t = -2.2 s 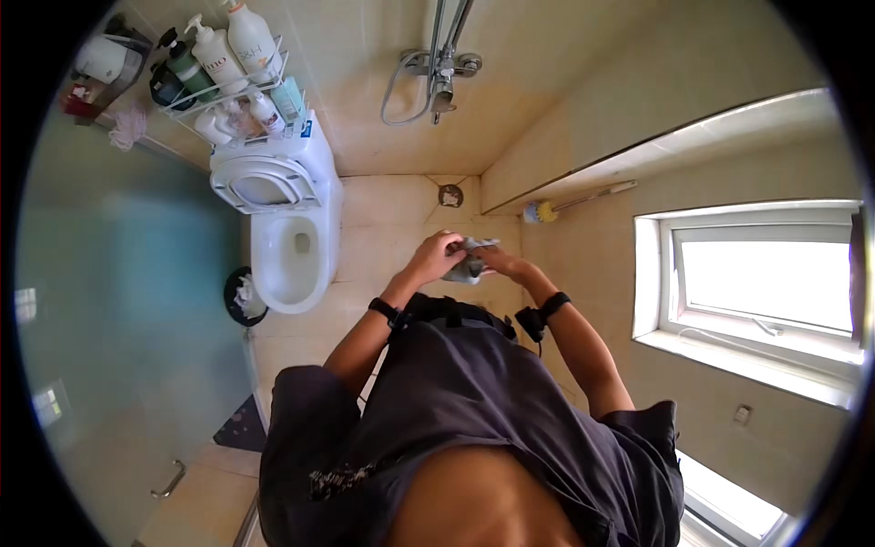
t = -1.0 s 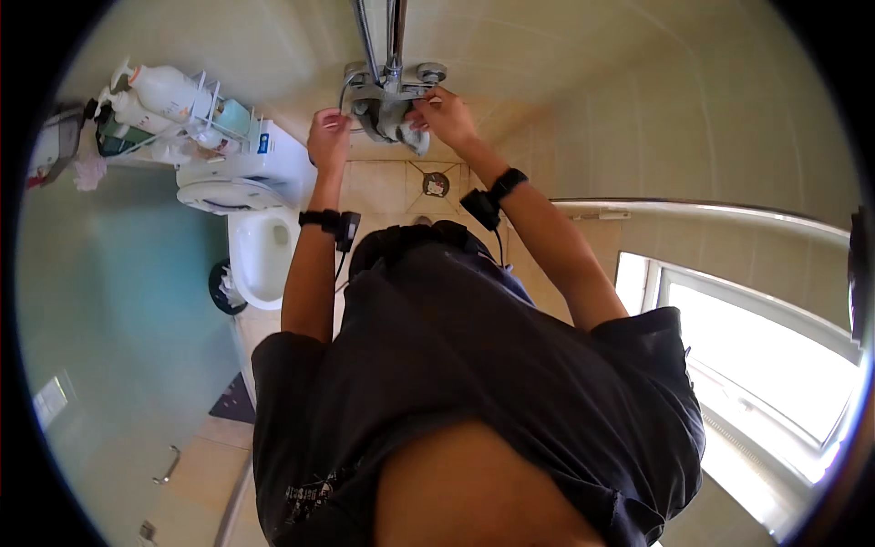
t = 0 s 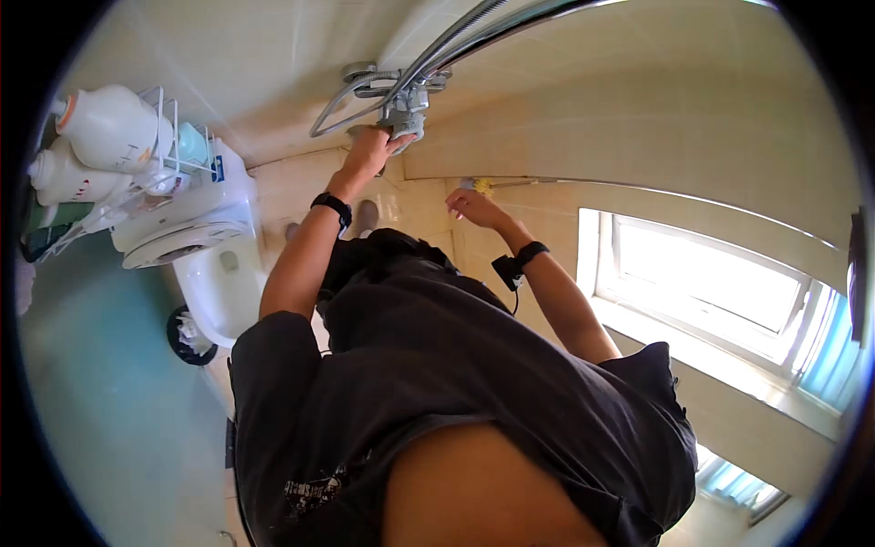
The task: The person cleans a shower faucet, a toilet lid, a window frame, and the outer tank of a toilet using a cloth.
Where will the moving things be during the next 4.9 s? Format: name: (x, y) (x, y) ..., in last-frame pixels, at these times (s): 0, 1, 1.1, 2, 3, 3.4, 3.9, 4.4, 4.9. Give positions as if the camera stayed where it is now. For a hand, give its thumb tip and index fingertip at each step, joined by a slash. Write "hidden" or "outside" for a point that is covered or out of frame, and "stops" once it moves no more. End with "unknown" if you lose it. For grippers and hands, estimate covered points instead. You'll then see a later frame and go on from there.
grey cleaning cloth: (396, 135) (391, 132) (396, 134) (389, 143) (385, 135) (445, 129) (436, 148) (408, 133) (400, 136)
left hand: (415, 137)/(401, 136) (399, 140)/(394, 129) (401, 140)/(397, 130) (389, 141)/(379, 143) (408, 140)/(404, 128) (455, 139)/(442, 132) (444, 160)/(439, 160) (374, 183)/(376, 176) (357, 187)/(359, 184)
right hand: (451, 202)/(448, 204) (443, 190)/(444, 197) (449, 192)/(451, 199) (450, 222)/(450, 227) (453, 180)/(452, 185) (432, 171)/(418, 179) (445, 159)/(431, 139) (413, 136)/(408, 120) (405, 142)/(401, 121)

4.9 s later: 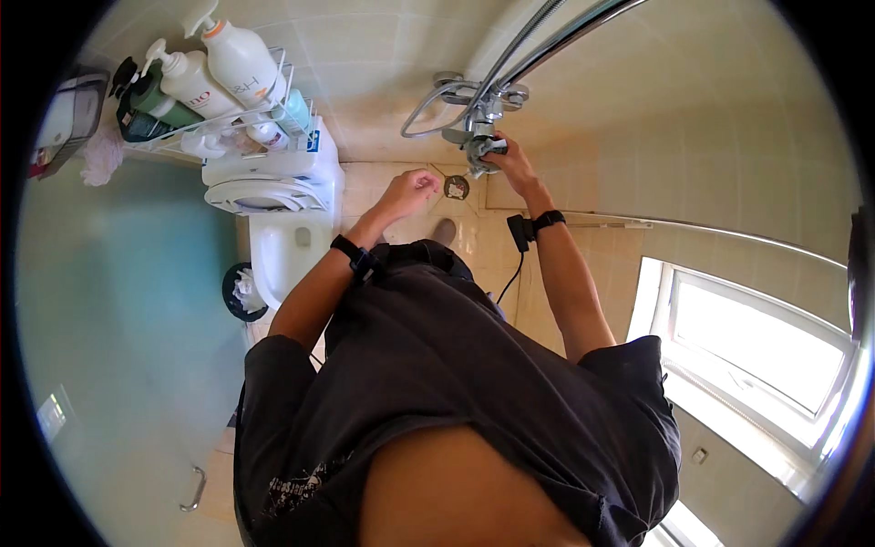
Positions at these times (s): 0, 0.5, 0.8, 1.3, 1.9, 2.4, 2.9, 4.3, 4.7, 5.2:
grey cleaning cloth: (480, 150) (459, 154) (466, 164) (468, 154) (473, 152) (497, 161) (474, 189) (447, 142) (462, 145) (441, 144)
left hand: (432, 185)/(436, 184) (441, 167)/(440, 155) (446, 153)/(445, 138) (443, 152)/(453, 133) (447, 157)/(461, 140) (454, 161)/(469, 142) (447, 174)/(445, 152) (470, 152)/(459, 131) (472, 150)/(475, 132) (448, 143)/(441, 133)
right hand: (483, 155)/(483, 138) (461, 163)/(463, 151) (467, 164)/(469, 151) (482, 163)/(471, 146) (482, 165)/(474, 146) (499, 170)/(506, 153) (473, 182)/(475, 167) (487, 156)/(479, 145) (494, 169)/(487, 167) (490, 208)/(486, 208)

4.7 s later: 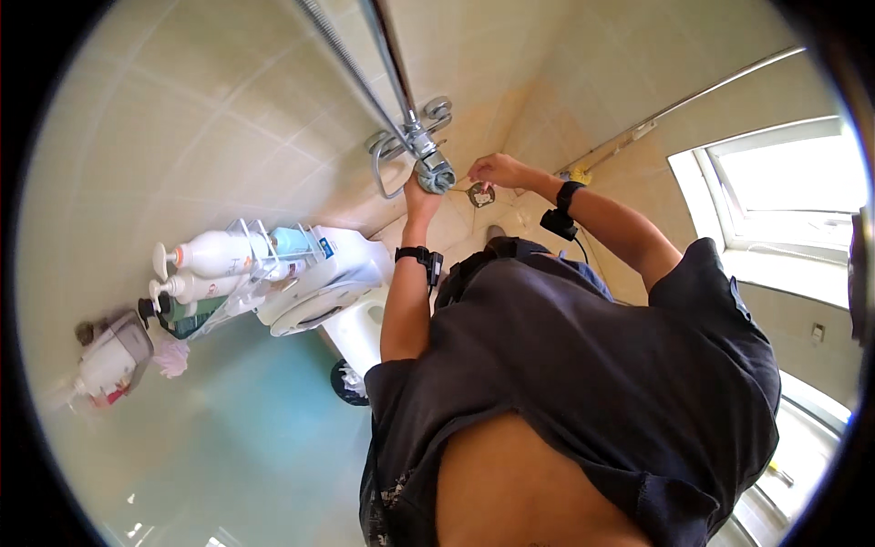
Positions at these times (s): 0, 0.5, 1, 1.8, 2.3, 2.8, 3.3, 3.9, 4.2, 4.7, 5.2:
grey cleaning cloth: (433, 176) (422, 183) (396, 169) (383, 160) (381, 161) (391, 190) (418, 234) (406, 248) (322, 294) (314, 308) (314, 338)
white toilet lid with seat: (320, 305) (320, 305) (320, 305) (320, 305) (320, 305) (320, 305) (320, 305) (314, 303) (308, 308) (303, 318) (315, 329)
left hand: (444, 175)/(436, 158) (425, 180)/(415, 175) (393, 162)/(379, 152) (377, 164)/(367, 167) (399, 151)/(384, 155) (399, 171)/(393, 175) (430, 254)/(412, 235) (324, 285)/(318, 296) (331, 292)/(325, 299) (329, 298)/(325, 301) (345, 309)/(341, 313)
right hand: (476, 175)/(470, 176) (494, 211)/(493, 212) (542, 230)/(539, 231) (589, 234)/(584, 234) (578, 242)/(574, 243) (554, 240)/(551, 242) (403, 238)/(412, 239) (408, 260)/(398, 246) (336, 298)/(314, 293) (330, 311)/(314, 311) (329, 333)/(311, 345)

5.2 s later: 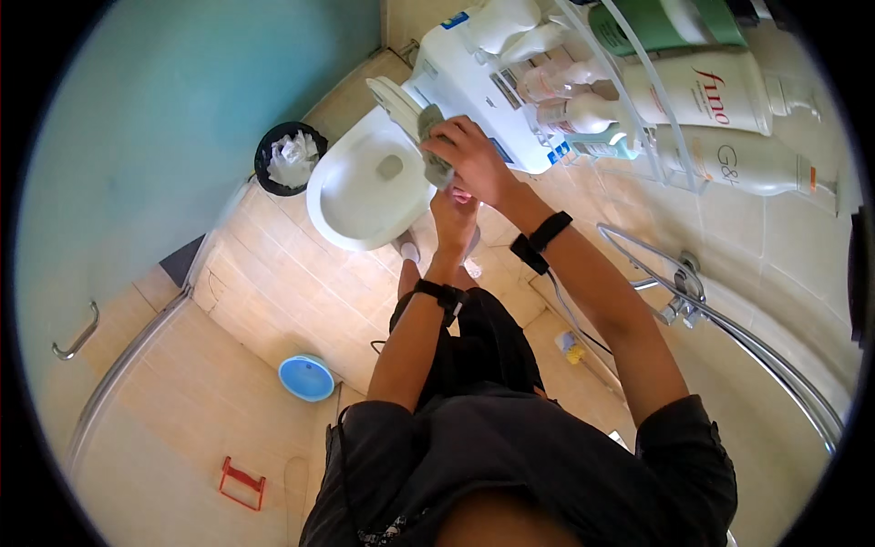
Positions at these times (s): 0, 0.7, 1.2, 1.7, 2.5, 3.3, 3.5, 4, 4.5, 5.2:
grey cleaning cloth: (435, 146) (310, 137) (304, 201) (296, 219) (390, 124) (390, 190) (407, 179) (381, 125) (467, 227) (433, 195)
white toilet lid with seat: (410, 120) (389, 169) (375, 177) (381, 186) (375, 200) (384, 191) stops
left hand: (480, 188)/(468, 178) (420, 234)/(408, 231) (356, 217)/(340, 217) (334, 236)/(327, 235) (320, 243)/(309, 239) (324, 215)/(304, 211) stops
right hand: (446, 171)/(426, 145) (319, 147)/(321, 133) (313, 204)/(306, 189) (302, 212)/(295, 203) (399, 137)/(390, 117) (399, 210)/(383, 186) (418, 196)/(405, 178) (396, 125)/(384, 114) (466, 232)/(457, 220) (443, 209)/(421, 192)

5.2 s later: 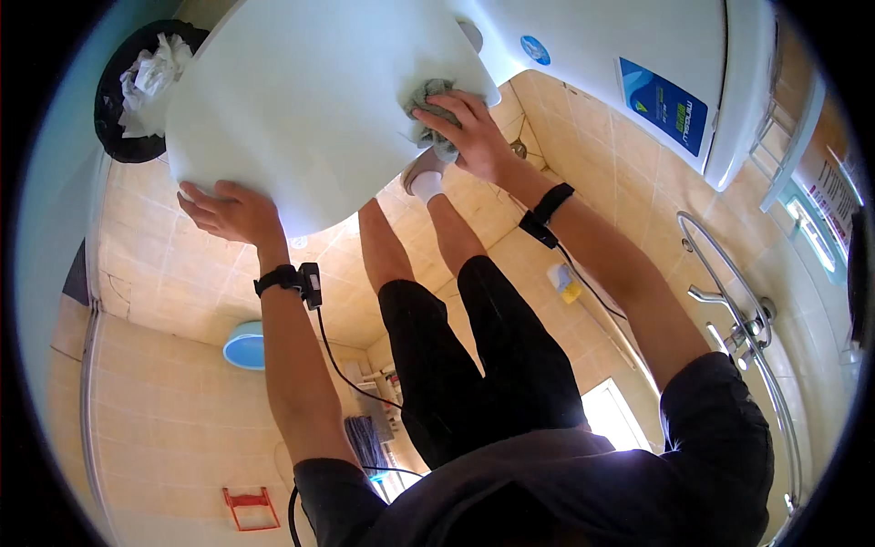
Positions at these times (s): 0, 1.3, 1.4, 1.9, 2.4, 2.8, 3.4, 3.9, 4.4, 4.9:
grey cleaning cloth: (433, 115) (246, 122) (230, 137) (298, 86) (258, 179) (381, 86) (183, 128) (333, 40) (484, 156) (528, 54)
left hand: (218, 181)/(183, 186) (210, 186)/(181, 180) (197, 200)/(175, 192) (217, 215)/(193, 215) (212, 222)/(195, 221) (220, 216)/(208, 210) (207, 246)/(199, 237) (215, 175)/(185, 180) (215, 178)/(184, 179) (262, 123)/(269, 100)
right hand: (447, 138)/(411, 110) (231, 148)/(207, 140) (220, 168)/(196, 165) (315, 107)/(284, 108) (272, 206)/(250, 206) (366, 121)/(340, 103) (185, 176)/(166, 174) (353, 65)/(317, 63) (494, 178)/(481, 157) (559, 127)/(548, 83)

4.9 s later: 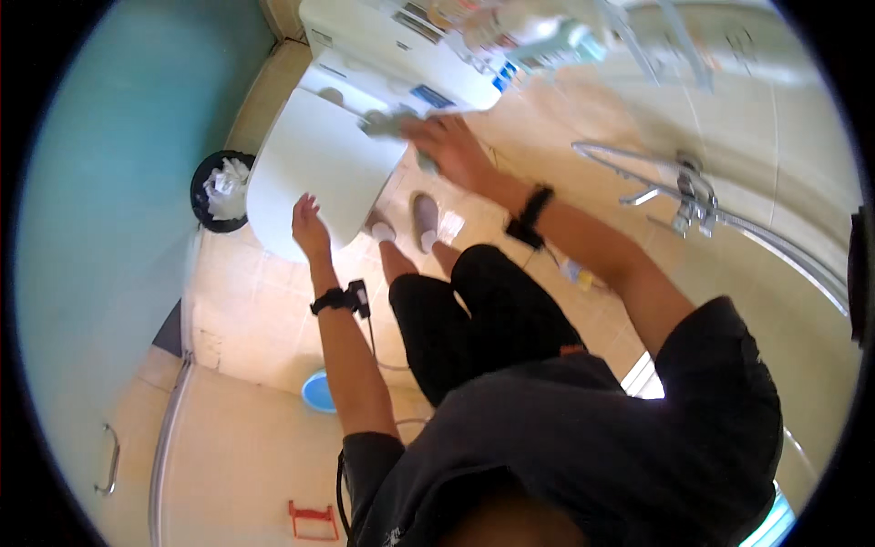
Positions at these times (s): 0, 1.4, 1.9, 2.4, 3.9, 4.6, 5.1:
grey cleaning cloth: (395, 130) (520, 192) (509, 204) (506, 244) (654, 308) (583, 312) (582, 304)
left hand: (304, 206)/(306, 195) (522, 197)/(514, 198) (517, 210)/(512, 208) (533, 197)/(532, 195) (706, 227)/(708, 225) (702, 178)/(695, 175) (701, 182)/(694, 180)
right hand: (435, 154)/(409, 137) (524, 195)/(519, 190) (512, 204)/(508, 200) (510, 240)/(506, 240) (659, 325)/(656, 322) (585, 312)/(585, 316) (581, 300)/(588, 304)

